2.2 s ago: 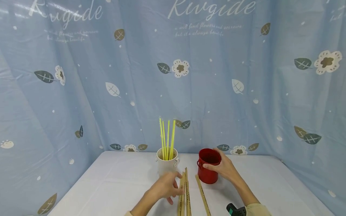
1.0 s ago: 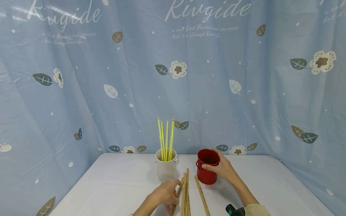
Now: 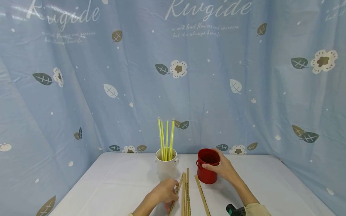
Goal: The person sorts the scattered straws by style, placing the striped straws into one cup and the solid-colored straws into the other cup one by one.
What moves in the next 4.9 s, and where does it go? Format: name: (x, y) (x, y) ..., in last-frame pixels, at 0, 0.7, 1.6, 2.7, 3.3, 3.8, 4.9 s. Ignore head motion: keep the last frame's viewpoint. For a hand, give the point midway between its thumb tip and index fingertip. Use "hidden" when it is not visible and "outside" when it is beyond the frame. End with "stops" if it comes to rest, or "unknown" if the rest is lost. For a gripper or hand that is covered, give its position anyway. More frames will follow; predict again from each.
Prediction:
brown paper-wrapped straw: (175, 197) (178, 192) (180, 181) (184, 154) (194, 137) (200, 134) (208, 146)
left hand: (176, 194) (179, 188) (181, 169) (180, 144) (190, 129) (198, 126) (208, 140)

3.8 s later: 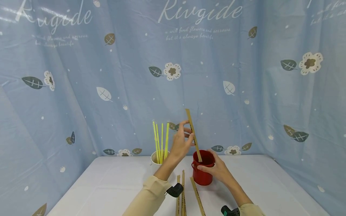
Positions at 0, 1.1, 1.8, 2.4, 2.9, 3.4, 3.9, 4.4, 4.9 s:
brown paper-wrapped straw: (194, 136) (203, 147) (205, 150) (204, 154) stops
left hand: (192, 128) (202, 141) (205, 145) (202, 145) (197, 148) (191, 157) (187, 169) (185, 177) (187, 184)

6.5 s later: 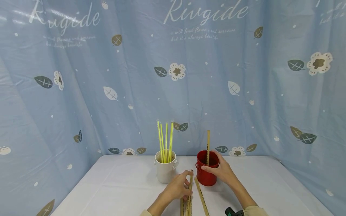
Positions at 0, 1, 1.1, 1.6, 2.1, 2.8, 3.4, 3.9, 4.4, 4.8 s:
brown paper-wrapped straw: (190, 194) (188, 186) (188, 185) (187, 179) (188, 171) (193, 152) (198, 143) (201, 138) (201, 140) (203, 144)
left hand: (192, 187) (188, 176) (188, 174) (186, 165) (187, 158) (190, 142) (195, 133) (199, 130) (199, 132) (201, 136)

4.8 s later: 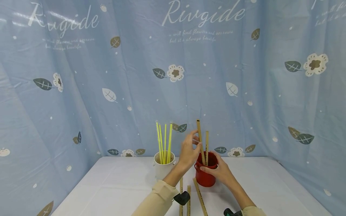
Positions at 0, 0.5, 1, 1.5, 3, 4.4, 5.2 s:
brown paper-wrapped straw: (201, 145) (204, 149) (207, 150) (208, 153) stops
left hand: (200, 137) (203, 141) (206, 144) (208, 146) (206, 149) (195, 172) (185, 183)

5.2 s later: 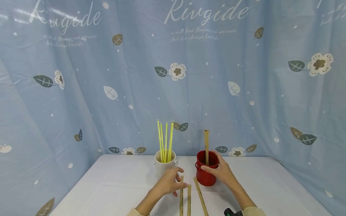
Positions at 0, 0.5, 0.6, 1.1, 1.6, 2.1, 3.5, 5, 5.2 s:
brown paper-wrapped straw: (182, 199) (182, 199) (182, 199) (182, 199) (182, 199) (182, 199) (180, 195) (183, 182) (184, 178)
left hand: (185, 182) (185, 190) (185, 191) (184, 192) (184, 195) (184, 194) (181, 191) (185, 168) (185, 165)

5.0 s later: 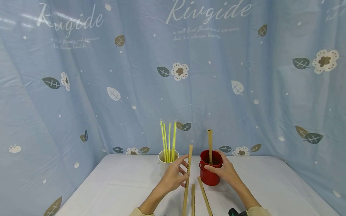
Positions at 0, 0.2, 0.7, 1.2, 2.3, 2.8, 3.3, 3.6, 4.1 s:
brown paper-wrapped straw: (187, 181) (188, 177) (188, 169) (189, 159) (201, 135) (206, 140) (209, 145) (210, 147) (210, 151)
left hand: (189, 167) (188, 165) (187, 158) (188, 150) (198, 128) (205, 137) (209, 142) stops

